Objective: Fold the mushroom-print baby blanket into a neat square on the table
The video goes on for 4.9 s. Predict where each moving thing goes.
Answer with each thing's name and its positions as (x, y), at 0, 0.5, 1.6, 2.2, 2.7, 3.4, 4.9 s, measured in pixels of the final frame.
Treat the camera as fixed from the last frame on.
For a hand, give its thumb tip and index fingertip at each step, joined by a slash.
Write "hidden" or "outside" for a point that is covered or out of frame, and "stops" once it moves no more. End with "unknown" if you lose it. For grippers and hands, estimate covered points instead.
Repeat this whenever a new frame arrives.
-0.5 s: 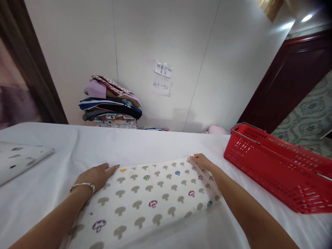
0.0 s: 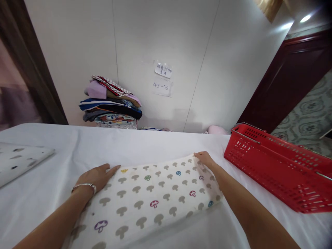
mushroom-print baby blanket: (151, 198) (151, 197) (152, 199) (152, 199) (151, 201) (162, 157) (154, 178)
right hand: (194, 154)/(199, 160) (193, 155)/(195, 160) (195, 161)/(194, 160) (196, 161)/(195, 159) (207, 162)/(202, 156) (218, 164)/(214, 159) (199, 195)/(191, 191)

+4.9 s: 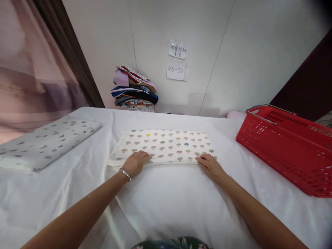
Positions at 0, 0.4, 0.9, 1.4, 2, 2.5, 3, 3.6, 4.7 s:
mushroom-print baby blanket: (165, 147) (165, 147) (168, 149) (168, 148) (157, 146) (170, 142) (163, 186) (164, 175) (167, 173)
left hand: (144, 160)/(152, 159) (136, 165)/(145, 161) (117, 171)/(131, 161) (133, 172)/(134, 161) (145, 166)/(137, 160) (119, 150)/(123, 144) (112, 140)/(115, 137) (133, 150)/(138, 146) (155, 150)/(156, 150)
right hand: (201, 163)/(195, 160) (210, 166)/(205, 160) (214, 165)/(204, 161) (216, 159)/(205, 153) (216, 139)/(208, 137) (227, 135)/(216, 130) (242, 132)/(231, 126) (209, 144)/(206, 139) (197, 145)/(196, 147)

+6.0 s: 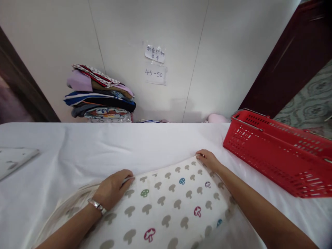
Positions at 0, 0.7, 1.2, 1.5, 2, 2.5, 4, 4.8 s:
mushroom-print baby blanket: (153, 211) (152, 209) (153, 209) (153, 209) (153, 209) (152, 217) (153, 220) (160, 218)
left hand: (132, 178)/(132, 179) (133, 177)/(132, 179) (133, 177)/(132, 179) (133, 177)/(133, 179) (133, 177)/(132, 179) (132, 177)/(132, 179) (78, 202)/(86, 195) (90, 190)/(88, 195)
right hand: (198, 156)/(195, 154) (198, 157)/(198, 154) (199, 157)/(198, 154) (198, 157)/(198, 156) (198, 157)/(200, 157) (199, 157)/(200, 156) (165, 189)/(161, 180) (119, 182)/(119, 187)

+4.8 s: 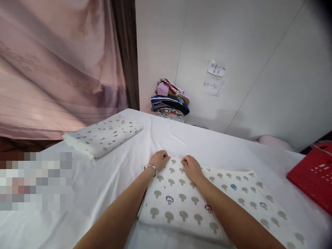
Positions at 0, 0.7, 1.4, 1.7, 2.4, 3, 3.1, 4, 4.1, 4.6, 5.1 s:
mushroom-print baby blanket: (213, 199) (198, 197) (196, 193) (198, 194) (196, 193) (197, 194) (199, 195) (204, 196) (205, 196) (207, 197) (226, 203)
left hand: (169, 157)/(167, 159) (168, 156)/(168, 158) (168, 156)/(167, 158) (168, 155)/(167, 157) (168, 155)/(167, 157) (168, 156)/(167, 157) (168, 155)/(167, 157) (161, 161)/(158, 153) (158, 166)/(154, 156) (165, 176)/(158, 178) (217, 174)/(208, 171)
right hand: (184, 160)/(183, 164) (183, 167)/(181, 157) (202, 175)/(204, 163) (208, 174)/(211, 163) (250, 171)/(249, 173) (252, 171)/(254, 173) (250, 172)/(254, 168) (198, 183)/(201, 169) (197, 183)/(200, 171) (194, 181)/(197, 168) (200, 175)/(200, 164)

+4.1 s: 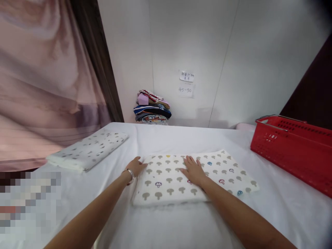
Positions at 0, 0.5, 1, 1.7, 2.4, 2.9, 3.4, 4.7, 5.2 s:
mushroom-print baby blanket: (189, 178) (191, 177) (201, 174) (223, 173) (220, 169) (218, 168) (217, 168) (206, 172) (192, 172)
left hand: (147, 164)/(142, 157) (152, 168)/(147, 173) (184, 150)/(181, 152) (225, 158)/(222, 157) (222, 186)/(220, 173) (214, 188)/(218, 176) (190, 173)/(199, 167) (177, 168)/(179, 161) (164, 152)/(166, 149)
right hand: (181, 168)/(183, 159) (178, 168)/(180, 158) (181, 160)/(182, 154) (247, 159)/(226, 160) (237, 163)/(237, 157) (236, 162)/(238, 164) unknown

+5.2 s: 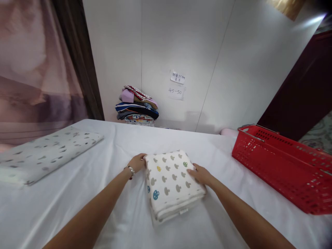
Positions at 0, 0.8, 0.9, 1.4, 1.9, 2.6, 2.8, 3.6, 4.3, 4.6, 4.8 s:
left hand: (143, 159)/(147, 156) (165, 172)/(161, 161) (164, 174)/(162, 163) (171, 208)/(170, 201) (173, 204)/(171, 206) (173, 202)/(171, 206) (174, 205)/(172, 208) (177, 213)/(173, 210) (175, 209)/(172, 211) stops
right hand: (188, 169)/(190, 164) (175, 162)/(178, 153) (178, 166)/(180, 156) (199, 183)/(196, 180) (198, 194)/(193, 195) (198, 195)/(194, 199) (200, 192)/(197, 196) (199, 202)/(197, 201) (198, 197)/(195, 200) (199, 197)/(195, 198) (198, 195)/(193, 196)

